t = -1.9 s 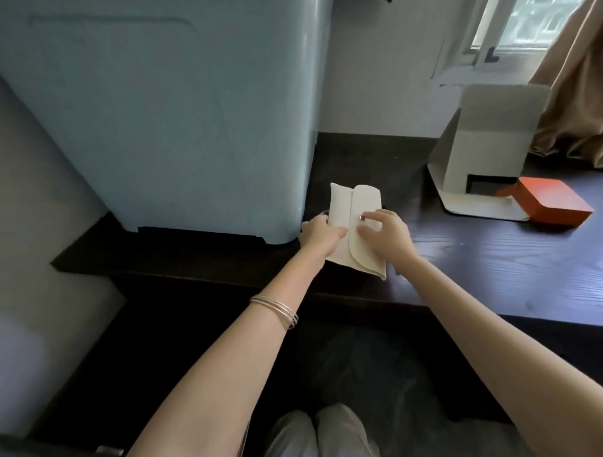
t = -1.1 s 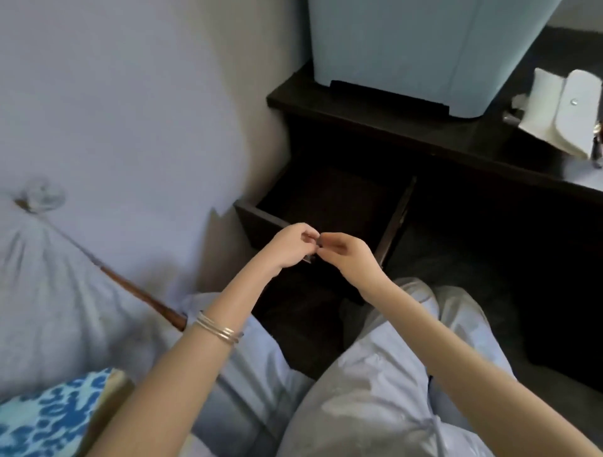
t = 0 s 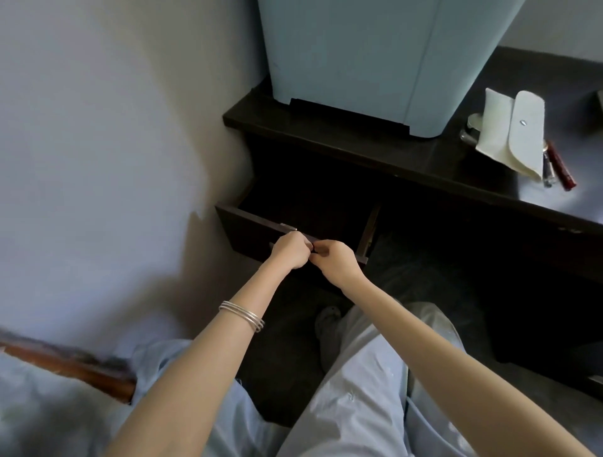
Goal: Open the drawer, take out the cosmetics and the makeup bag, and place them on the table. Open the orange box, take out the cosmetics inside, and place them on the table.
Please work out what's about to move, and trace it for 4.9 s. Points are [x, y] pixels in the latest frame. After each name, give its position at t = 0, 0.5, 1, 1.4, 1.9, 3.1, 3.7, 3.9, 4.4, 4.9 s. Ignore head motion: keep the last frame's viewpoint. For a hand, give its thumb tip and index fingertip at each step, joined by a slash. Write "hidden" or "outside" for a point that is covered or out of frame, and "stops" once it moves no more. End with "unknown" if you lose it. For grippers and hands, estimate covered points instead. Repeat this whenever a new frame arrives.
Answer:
dark wooden drawer: [300, 221] [312, 200] [322, 188] [327, 189] [327, 189] hidden hidden hidden hidden hidden
left hand: [308, 248]/[312, 246] [330, 200]/[333, 206] [342, 187]/[343, 187] [420, 178]/[432, 165] [509, 171]/[517, 154] outside outside outside outside outside
right hand: [311, 253]/[312, 241] [337, 207]/[336, 199] [348, 195]/[350, 184] [452, 194]/[455, 178] [594, 183]/[594, 164] outside outside outside outside outside

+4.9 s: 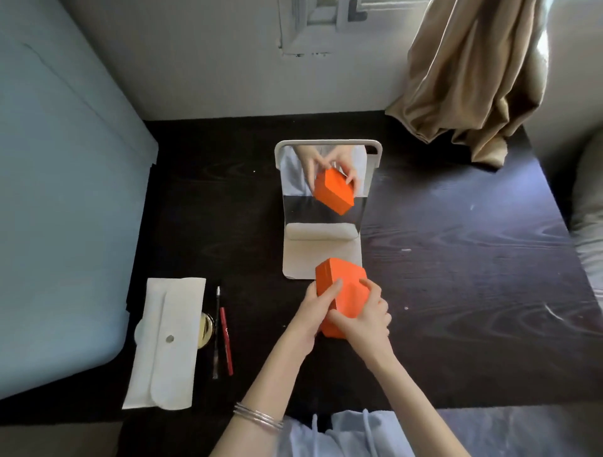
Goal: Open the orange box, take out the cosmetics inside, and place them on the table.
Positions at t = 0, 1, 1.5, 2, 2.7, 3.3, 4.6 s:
orange box: [342, 296] [301, 316] [300, 325] [288, 319] [308, 320] [300, 321] [300, 321]
gold lipstick with orange-red tip: hidden hidden hidden [285, 345] [286, 342] [283, 341] [267, 325]
gold lipstick cap: hidden hidden hidden hidden [297, 324] [294, 325] [282, 324]
pale blue lipstick cap: hidden hidden hidden [262, 314] [280, 311] [230, 312] [230, 312]
black cosmetic tube with silver end: hidden hidden hidden hidden [285, 295] [287, 295] [274, 306]
left hand: [345, 279]/[335, 277] [300, 314]/[305, 298] [300, 329]/[309, 308] [281, 315]/[300, 307] [276, 320]/[270, 304] [275, 314]/[272, 296] [269, 317]/[270, 304]
right hand: [326, 309]/[360, 279] [286, 327]/[312, 289] [288, 338]/[310, 300] [289, 335]/[305, 290] [339, 325]/[339, 313] [332, 329]/[327, 308] [292, 334]/[287, 326]

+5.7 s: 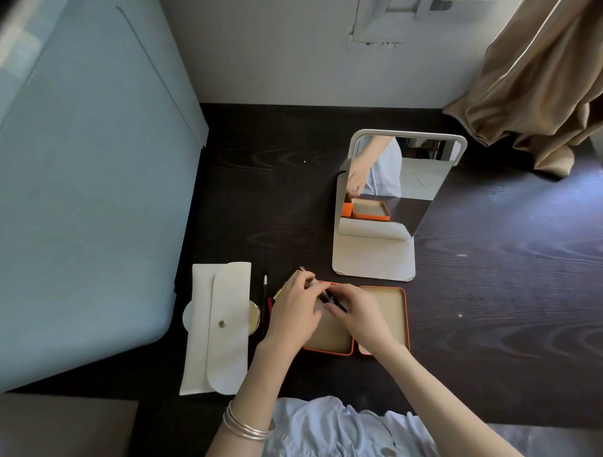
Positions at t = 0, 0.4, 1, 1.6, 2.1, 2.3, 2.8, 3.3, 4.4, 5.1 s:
orange box: [352, 320] [352, 320] [351, 318] [336, 313] [329, 315] [330, 316] [335, 318] [334, 317] [333, 318] [313, 256]
gold lipstick cap: [309, 286] [300, 276] stops
black cosmetic tube with silver end: [325, 294] [277, 297] [270, 300] [278, 305] stops
left hand: [320, 299]/[329, 273] [281, 301]/[271, 301] [283, 307]/[265, 304] [321, 288]/[329, 289] [309, 302]/[298, 284] [309, 306]/[300, 294] [312, 308]/[303, 291] [313, 294]/[308, 299] [313, 304]/[303, 296] [292, 249]/[271, 238]
right hand: [326, 302]/[323, 284] [356, 301]/[352, 298] [360, 314]/[367, 318] [353, 291]/[345, 297] [343, 321]/[352, 324] [345, 318]/[355, 319] [350, 323]/[361, 311] [357, 312]/[360, 314] [356, 323]/[362, 315] [339, 256]/[340, 265]

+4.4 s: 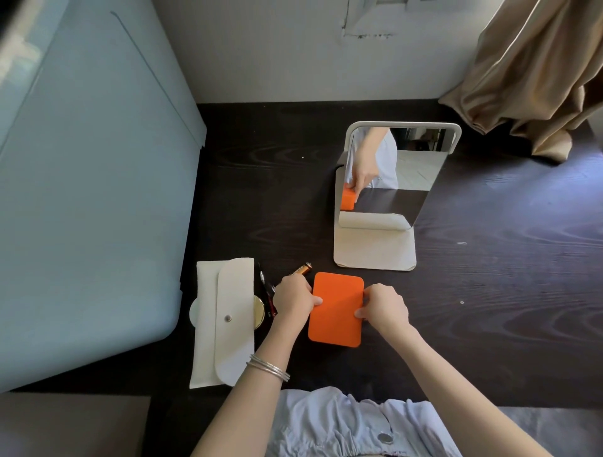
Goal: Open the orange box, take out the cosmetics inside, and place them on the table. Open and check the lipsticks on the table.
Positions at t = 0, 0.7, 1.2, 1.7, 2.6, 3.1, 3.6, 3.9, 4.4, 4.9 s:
orange box: [336, 309] [314, 249] [285, 191] [303, 189] [303, 180] stops
gold lipstick with orange-red tip: [287, 282] [287, 282] [287, 282] [287, 282] [287, 282] [302, 274] [334, 296] [356, 311] [356, 315] [341, 316]
gold lipstick cap: [303, 269] [303, 269] [303, 269] [303, 269] [303, 269] [310, 268] [345, 290] [370, 305] [384, 306] [399, 307]
left hand: [317, 296]/[307, 289] [293, 243]/[272, 233] [272, 193]/[253, 192] [289, 191]/[273, 189] [277, 198]/[268, 191] [306, 270]/[300, 259] [336, 286]/[335, 278] [361, 319]/[359, 297] [367, 310]/[364, 306] [352, 317]/[351, 324]
right hand: [359, 314]/[364, 305] [339, 247]/[341, 257] [305, 200]/[307, 206] [313, 212]/[318, 207] [308, 223]/[309, 217] [329, 280]/[321, 272] [328, 279]/[326, 277] [353, 294]/[358, 302] [358, 298]/[365, 315] [405, 294]/[404, 306]

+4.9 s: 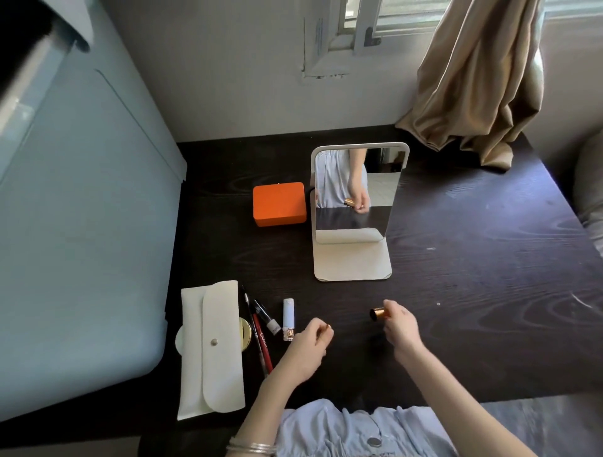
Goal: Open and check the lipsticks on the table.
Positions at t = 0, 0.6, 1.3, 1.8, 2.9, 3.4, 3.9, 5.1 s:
gold lipstick with orange-red tip: [326, 329] [330, 323] [332, 321] [324, 299] [338, 291] [344, 293] [344, 301] [345, 298]
gold lipstick cap: [379, 314] [373, 320] [436, 252] [464, 223] [427, 231] stops
left hand: [335, 327]/[335, 335] [335, 329]/[343, 325] [339, 328]/[337, 321] [330, 308]/[328, 304] [344, 297]/[342, 290] [349, 300]/[347, 291] [348, 301]/[352, 297] [348, 285]/[348, 288]
right hand: [384, 301]/[383, 312] [364, 332]/[366, 320] [419, 252]/[424, 251] [448, 222]/[459, 223] [338, 324]/[333, 314] [331, 316]/[327, 303] [336, 323]/[326, 311] [346, 303]/[332, 305]

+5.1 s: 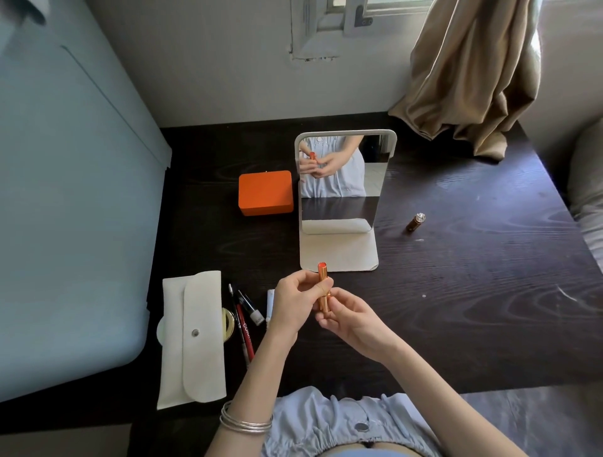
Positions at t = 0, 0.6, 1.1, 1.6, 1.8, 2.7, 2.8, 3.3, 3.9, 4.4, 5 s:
gold lipstick with orange-red tip: [324, 289] [324, 292] [323, 292] [392, 246] [398, 233] [391, 225] stops
rose-gold lipstick: [271, 325] [271, 325] [271, 325] [271, 325] [271, 325] [271, 325] [271, 325] [282, 319] [296, 312] [319, 313] [328, 295]
pale blue lipstick cap: [270, 303] [270, 303] [270, 303] [270, 303] [270, 303] [270, 303] [270, 303] [273, 298] [292, 288] [235, 259] [319, 280]
left hand: [329, 277]/[329, 279] [330, 280]/[331, 284] [330, 281]/[329, 283] [377, 264]/[362, 247] [372, 261]/[367, 245] [386, 241]/[387, 227] [380, 242]/[378, 228] [272, 291]/[266, 281] [301, 290]/[291, 288] [244, 256]/[241, 254] [328, 292]/[313, 273]
right hand: [325, 295]/[313, 297] [326, 300]/[306, 301] [325, 300]/[310, 300] [379, 258]/[383, 251] [388, 241]/[391, 237] [385, 234]/[392, 224] [386, 239]/[398, 231] [296, 308]/[296, 304] [293, 309]/[293, 303] [317, 327]/[316, 326] [316, 312]/[324, 301]

